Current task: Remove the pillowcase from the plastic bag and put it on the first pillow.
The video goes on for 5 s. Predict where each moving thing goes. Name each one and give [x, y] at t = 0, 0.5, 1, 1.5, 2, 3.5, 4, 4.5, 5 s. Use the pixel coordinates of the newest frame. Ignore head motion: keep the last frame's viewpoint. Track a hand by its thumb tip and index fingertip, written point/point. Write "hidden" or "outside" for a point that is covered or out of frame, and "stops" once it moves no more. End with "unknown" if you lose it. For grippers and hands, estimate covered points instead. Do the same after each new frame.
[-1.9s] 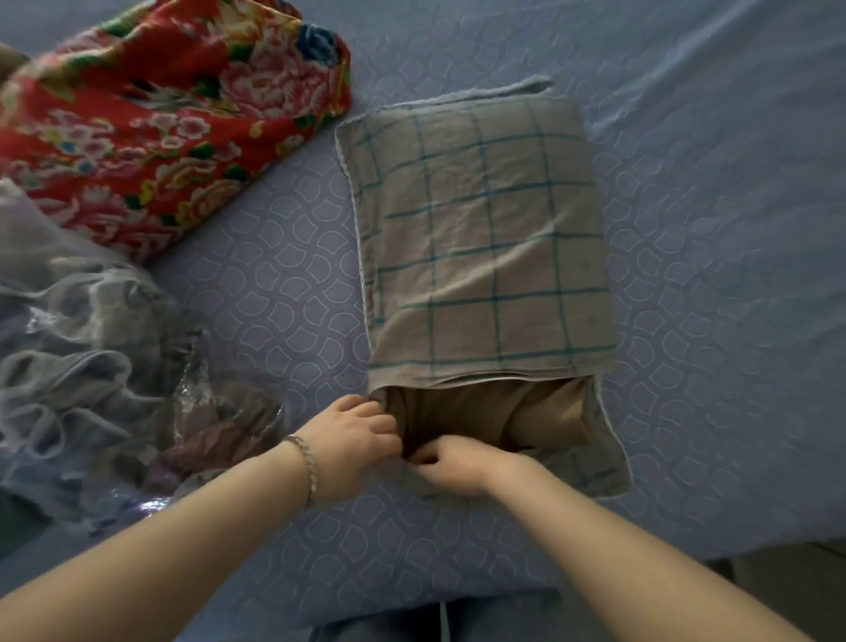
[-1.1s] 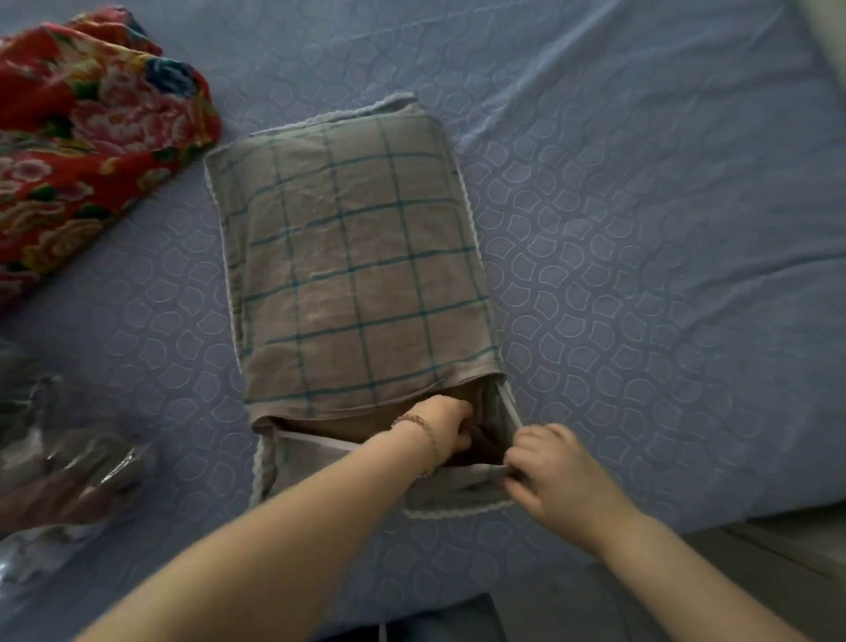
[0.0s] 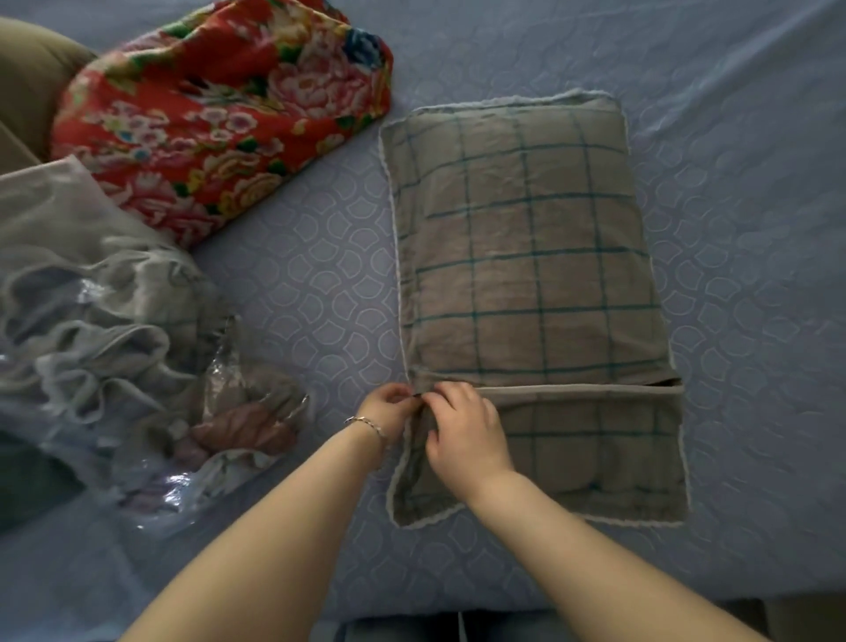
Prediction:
pillow in grey pillowcase with teal checks: [535, 307] [462, 309] [451, 301] [480, 291] [528, 286] [546, 274] [536, 276] [529, 279] [552, 295]
left hand: [419, 402]/[420, 399] [406, 392]/[401, 397] [407, 405]/[402, 396] [414, 410]/[404, 401] [413, 408]/[407, 399] [410, 405]/[403, 393] [408, 409]/[402, 396] [378, 410]/[369, 399] [430, 382]/[403, 398]
right hand: [427, 439]/[423, 424] [395, 403]/[403, 392] [403, 392]/[403, 386] [418, 390]/[420, 383] [437, 400]/[439, 394] [422, 391]/[413, 370] [411, 391]/[416, 383] [504, 382]/[502, 384] [653, 369]/[649, 396]

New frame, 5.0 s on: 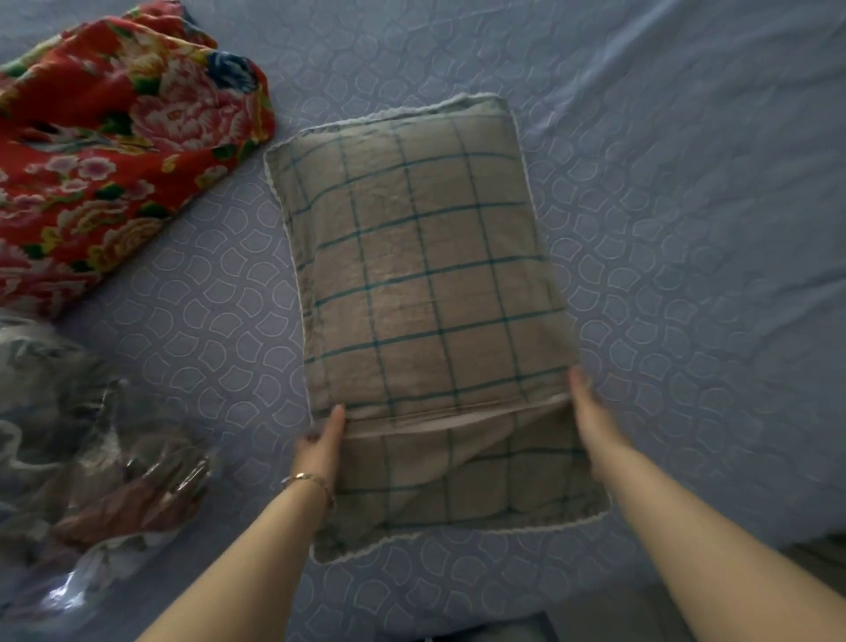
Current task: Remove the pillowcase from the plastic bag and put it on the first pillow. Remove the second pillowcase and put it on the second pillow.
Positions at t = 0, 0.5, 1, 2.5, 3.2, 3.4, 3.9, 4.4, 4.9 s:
pillow in grey pillowcase with teal checks: [434, 324] hidden hidden outside outside outside hidden hidden hidden
clear plastic bag of linens: [86, 463] [86, 463] [86, 463] [86, 463] [86, 463] [86, 463] [86, 463] outside outside
left hand: [349, 415]/[330, 433] [406, 356]/[398, 346] unknown
right hand: [566, 370]/[571, 394] [626, 321]/[639, 323] unknown

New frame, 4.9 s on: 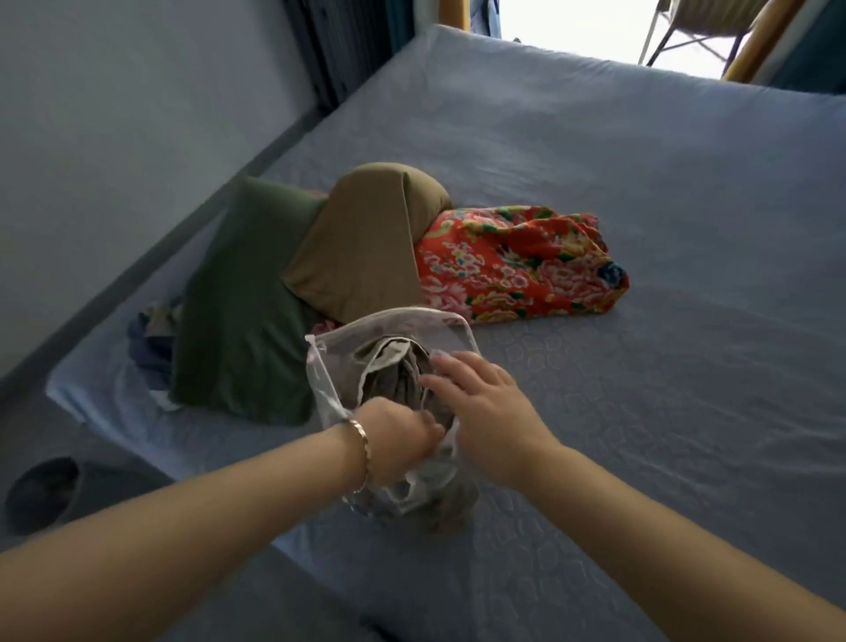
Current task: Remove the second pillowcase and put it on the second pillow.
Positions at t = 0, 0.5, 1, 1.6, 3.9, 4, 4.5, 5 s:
clear plastic bag of linens: [394, 404] [350, 420] [382, 404] [388, 319] [541, 379] stops
brown plaid pillowcase with white trim: [393, 371] [393, 371] [327, 371] [421, 298] [397, 318] [356, 333] [390, 413] [376, 373]
left hand: [419, 451]/[423, 433] [294, 361]/[309, 327] [307, 369]/[335, 317] [399, 230]/[412, 252] [474, 210]/[474, 228] [453, 243]/[440, 257] [382, 311]/[361, 305] [284, 327]/[286, 323]
right hand: [456, 421]/[430, 395] [389, 444]/[397, 449] [330, 333]/[330, 365] [541, 174]/[501, 242] [545, 283]/[542, 296] [483, 320]/[544, 252] [407, 290]/[399, 295] [490, 345]/[483, 334]

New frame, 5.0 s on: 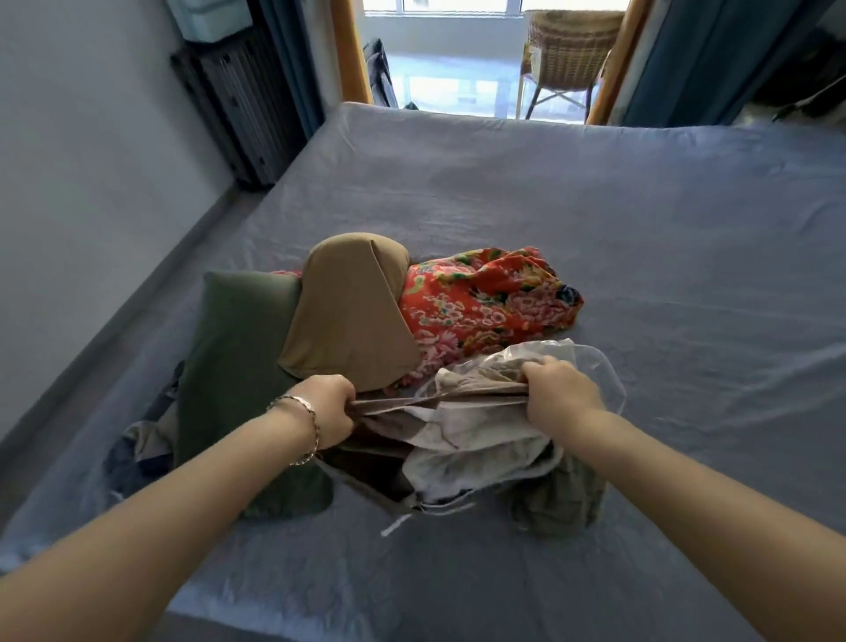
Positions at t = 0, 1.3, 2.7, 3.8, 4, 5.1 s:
brown plaid pillowcase with white trim: [443, 437] [317, 429] [297, 445] [340, 504] [340, 506] [427, 392]
tan pillow: [350, 315] [350, 315] [417, 393] [481, 507] [480, 502] [516, 539]
left hand: [351, 418]/[347, 413] [244, 351]/[249, 301] [316, 371]/[317, 378] [374, 478]/[365, 492] [387, 484]/[367, 487] [443, 407]/[475, 403]
right hand: [537, 386]/[523, 378] [341, 522]/[335, 466] [463, 390]/[446, 382] [398, 522]/[445, 456] [408, 516]/[438, 473] [526, 514]/[510, 502]

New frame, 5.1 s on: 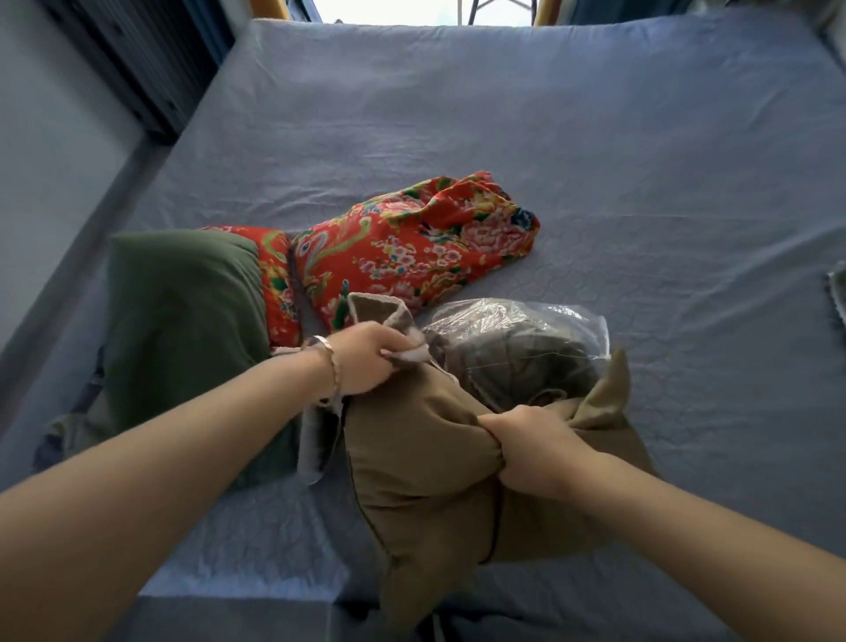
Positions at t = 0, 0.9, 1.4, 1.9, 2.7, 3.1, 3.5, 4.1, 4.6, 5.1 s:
brown plaid pillowcase with white trim: [370, 338] [485, 309] [435, 341] [445, 354] [532, 343] [653, 342] outside [752, 399] [760, 388] outside
tan pillow: [482, 477] [549, 456] [533, 470] [533, 490] [558, 496] [623, 494] [796, 550] [779, 523] [772, 520] outside
left hand: [390, 351]/[426, 343] [451, 352]/[446, 343] [474, 342]/[438, 334] [545, 389]/[534, 385] [465, 404]/[489, 402] [564, 324]/[562, 314] outside [688, 402]/[683, 399] [675, 389]/[681, 391] outside
right hand: [489, 450]/[472, 441] [550, 408]/[545, 390] [529, 439]/[508, 408] [551, 433]/[541, 367] [593, 400]/[608, 385] [661, 408]/[701, 395] outside [718, 468]/[794, 478] [765, 463]/[766, 455] outside

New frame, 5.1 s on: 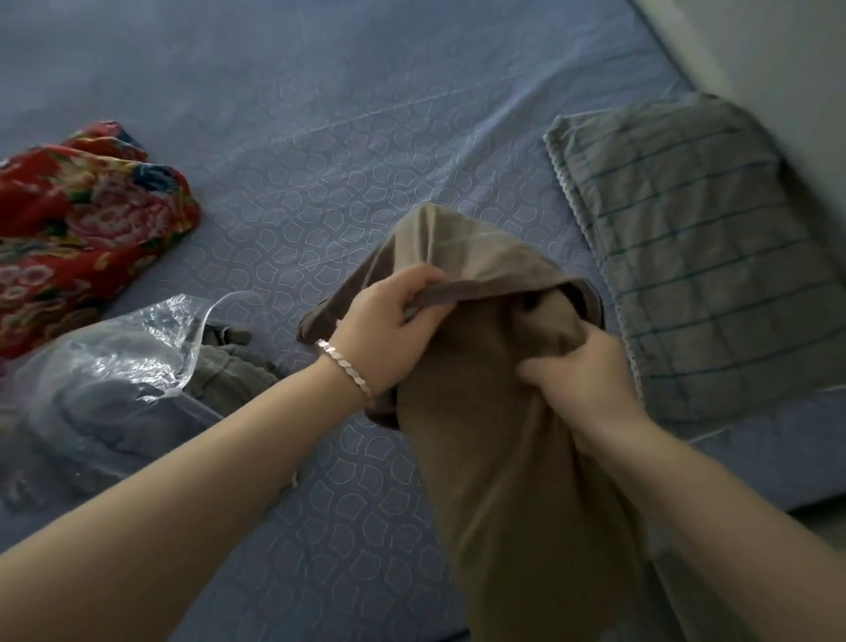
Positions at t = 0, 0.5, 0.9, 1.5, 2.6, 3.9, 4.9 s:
brown plaid pillowcase with white trim: [443, 265] [415, 278] [444, 301] [411, 338] [420, 333] [403, 331] [411, 363]
tan pillow: [516, 457] [518, 455] [528, 450] [477, 477] stops
left hand: [450, 294]/[454, 295] [475, 299]/[445, 320] [382, 366]/[391, 343] [362, 359]/[361, 355] [371, 286]/[371, 279] [394, 399]/[376, 401] [400, 498]/[357, 454]
right hand: [517, 361]/[530, 335] [494, 364]/[515, 268] [510, 354]/[541, 345] [421, 453]/[431, 456] [524, 399]/[521, 391] [497, 376]/[508, 384] [528, 425]/[529, 432]

